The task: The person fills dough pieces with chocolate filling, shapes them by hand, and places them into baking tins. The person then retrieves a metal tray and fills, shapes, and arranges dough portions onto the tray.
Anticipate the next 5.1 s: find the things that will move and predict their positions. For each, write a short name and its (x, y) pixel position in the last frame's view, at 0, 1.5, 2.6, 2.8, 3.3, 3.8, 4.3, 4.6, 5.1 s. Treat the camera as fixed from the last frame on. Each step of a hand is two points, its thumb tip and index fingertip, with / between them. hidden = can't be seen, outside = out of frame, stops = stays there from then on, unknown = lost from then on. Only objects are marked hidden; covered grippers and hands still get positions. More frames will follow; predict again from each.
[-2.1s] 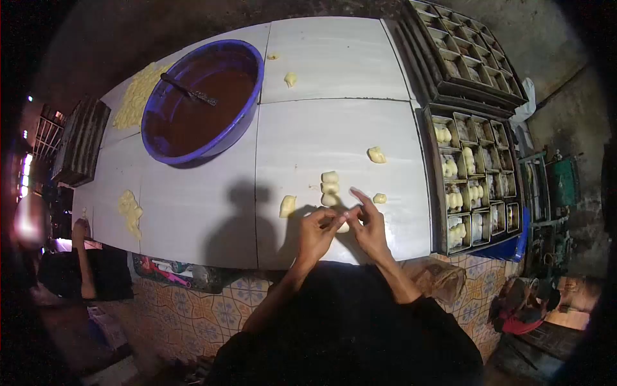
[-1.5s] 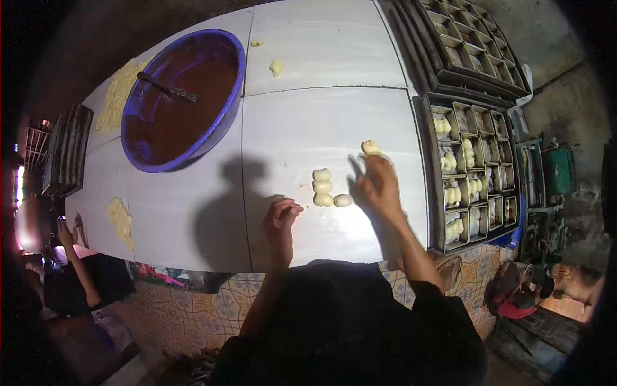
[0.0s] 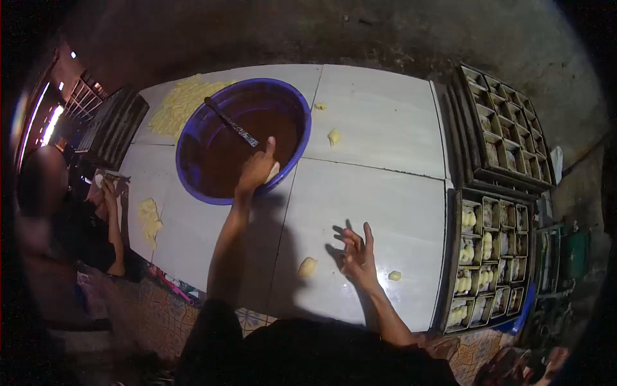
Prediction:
pale dough piece: (273, 172) (355, 291) (350, 302) (368, 263) stops
oblong dough piece: (308, 267) (308, 267) (308, 267) (307, 268) (307, 270) (333, 277) (326, 222) (266, 178) (330, 258)
left hand: (275, 148)/(271, 161) (349, 290)/(350, 290) (349, 300)/(351, 287) (324, 268)/(323, 264) (275, 271)/(279, 270) (325, 280)/(328, 272) (254, 206)/(322, 212) (274, 139)/(277, 170) (330, 263)/(329, 250)
right hand: (343, 255)/(367, 223) (353, 300)/(357, 284) (352, 308)/(344, 295) (368, 270)/(365, 261) (319, 275)/(318, 262) (327, 280)/(326, 268) (341, 272)/(345, 226) (346, 258)/(353, 227) (343, 260)/(337, 256)

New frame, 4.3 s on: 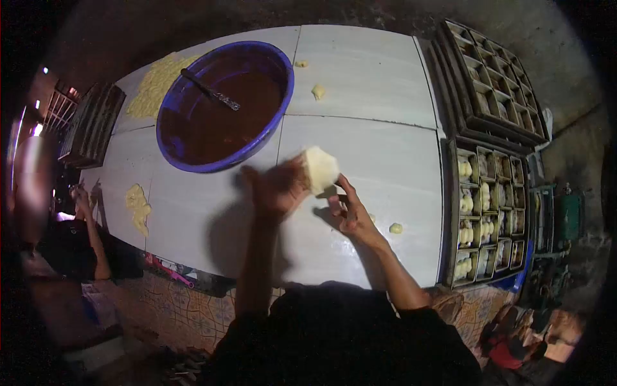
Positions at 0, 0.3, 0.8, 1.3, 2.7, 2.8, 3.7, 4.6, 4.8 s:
filled dough ball: hidden hidden hidden hidden (365, 233) (367, 232) (486, 262) stops
pale dough piece: (367, 219) (367, 219) (367, 219) (367, 219) (364, 222) (365, 222) (486, 260) stops
oblong dough piece: (320, 169) (252, 137) (327, 212) (344, 240) (362, 212) (364, 212) (487, 258) stops
row of three dough balls: (350, 213) (350, 213) (350, 213) (350, 213) (354, 218) (356, 219) (357, 218) (369, 228) (478, 247)
left hand: (240, 158)/(315, 158) (256, 95)/(262, 128) (328, 217)/(326, 204) (337, 251)/(341, 231) (355, 204)/(357, 189) (356, 206)/(358, 192) (364, 224)/(357, 208) (181, 195)/(171, 182) (297, 219)/(296, 207)
right hand: (342, 223)/(340, 176) (345, 208)/(349, 177) (342, 213)/(334, 210) (350, 257)/(349, 249) (372, 214)/(364, 208) (370, 221)/(367, 205) (480, 262)/(494, 256) (367, 239)/(369, 224) (477, 253)/(488, 232)

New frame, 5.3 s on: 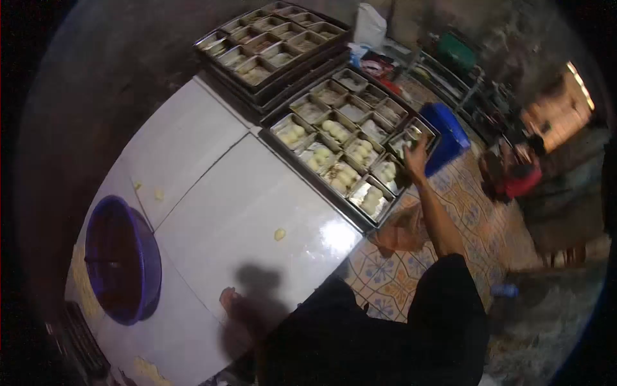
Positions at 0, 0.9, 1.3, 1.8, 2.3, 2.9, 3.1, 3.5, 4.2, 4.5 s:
pale dough lump: (159, 194) (157, 194) (197, 249) (226, 283) (213, 278) (199, 272) (215, 281) (242, 292) (251, 266) (251, 266)
small dough lump: (280, 234) (280, 234) (280, 234) (280, 234) (280, 234) (280, 234) (280, 234) (280, 234) (274, 224) (234, 225)
left hand: (242, 284)/(235, 280) (212, 296)/(210, 292) (207, 285)/(206, 278) (206, 291)/(207, 283) (127, 246)/(139, 253) (185, 286)/(187, 274) (211, 293)/(201, 282) (226, 294)/(228, 294) (220, 312)/(219, 310) (212, 295)/(212, 293)
right hand: (404, 142)/(422, 132) (150, 200)/(144, 192) (184, 249)/(179, 243) (204, 303)/(199, 294) (197, 278)/(190, 258) (201, 281)/(197, 273) (218, 286)/(207, 284) (232, 296)/(222, 288) (266, 241)/(264, 232) (222, 223)/(225, 225)

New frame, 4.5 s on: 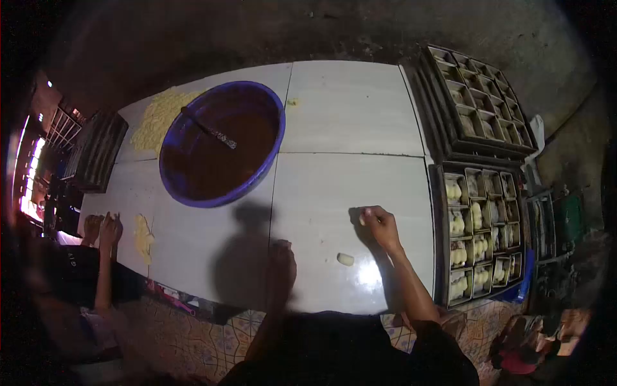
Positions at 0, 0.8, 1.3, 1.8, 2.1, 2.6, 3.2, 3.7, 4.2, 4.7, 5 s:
small dough lump: (363, 218) (363, 198) (363, 186) (332, 232) (333, 255) (339, 268) (244, 152) (310, 215) (341, 262) (332, 274) (348, 252)
left hand: (288, 249)/(288, 247) (290, 121)/(281, 115) (297, 138)/(291, 130) (330, 245)/(322, 223) (329, 258)/(332, 254) (335, 270)/(336, 266) (232, 133)/(243, 147) (262, 186)/(305, 193) (331, 271)/(333, 257) (337, 286)/(330, 280) (298, 275)/(294, 274)
right hand: (366, 212)/(363, 214) (298, 103)/(294, 94) (360, 175)/(359, 174) (339, 233)/(333, 221) (337, 268)/(336, 245) (358, 259)/(346, 248) (359, 228)/(346, 207) (334, 221)/(318, 213) (344, 263)/(343, 257) (336, 284)/(335, 266) (349, 258)/(347, 243)

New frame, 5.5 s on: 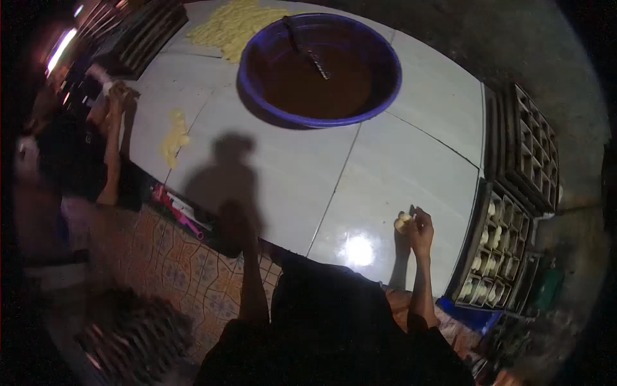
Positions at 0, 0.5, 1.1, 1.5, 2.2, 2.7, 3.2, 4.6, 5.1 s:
pale dough lump: (399, 225) (399, 225) (399, 225) (399, 225) (399, 225) (399, 225) hidden (399, 225) (491, 279)
small dough lump: (406, 219) (406, 218) (406, 218) (406, 218) (406, 218) (406, 218) hidden (406, 219) (497, 279)
soft dough portion: hidden (170, 158) (333, 200) (349, 195) (364, 175) (375, 162) (382, 203) (414, 214) (504, 280)
left hand: (245, 205)/(235, 201) (181, 160)/(170, 157) (329, 198)/(331, 192) (318, 183)/(345, 184) (352, 72)/(333, 102) (347, 115)/(379, 144) (373, 209)/(376, 197) (353, 219)/(354, 218) (375, 225)/(372, 218)
right hand: (411, 218)/(415, 209) (414, 215)/(417, 207) (334, 194)/(332, 190) (333, 204)/(337, 167) (379, 168)/(375, 152) (377, 171)/(366, 167) (392, 199)/(393, 200) (397, 228)/(407, 212) (498, 279)/(505, 271)

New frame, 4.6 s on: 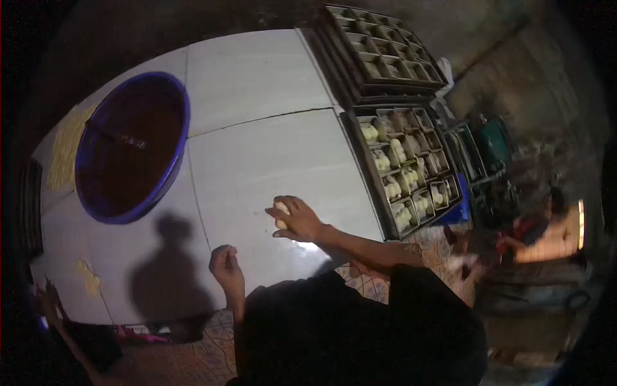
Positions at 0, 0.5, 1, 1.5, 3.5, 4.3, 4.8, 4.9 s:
pale dough lump: (281, 223) (420, 192) (422, 173) (419, 174) hidden hidden hidden hidden
small dough lump: (281, 214) (427, 188) (424, 169) (421, 168) hidden hidden hidden hidden
soft dough portion: (281, 207) (434, 185) (427, 165) (423, 164) hidden hidden hidden hidden
left hand: (233, 252)/(234, 251) (257, 241)/(251, 237) (299, 258)/(288, 254) (297, 258)/(284, 254) outside outside (86, 355)/(89, 355) (87, 351)/(90, 351)
right hand: (276, 231)/(273, 210) (424, 191)/(426, 177) (432, 173)/(430, 161) (425, 175)/(426, 166) outside (102, 367)/(107, 362) (89, 348)/(89, 338) (91, 347)/(91, 338)

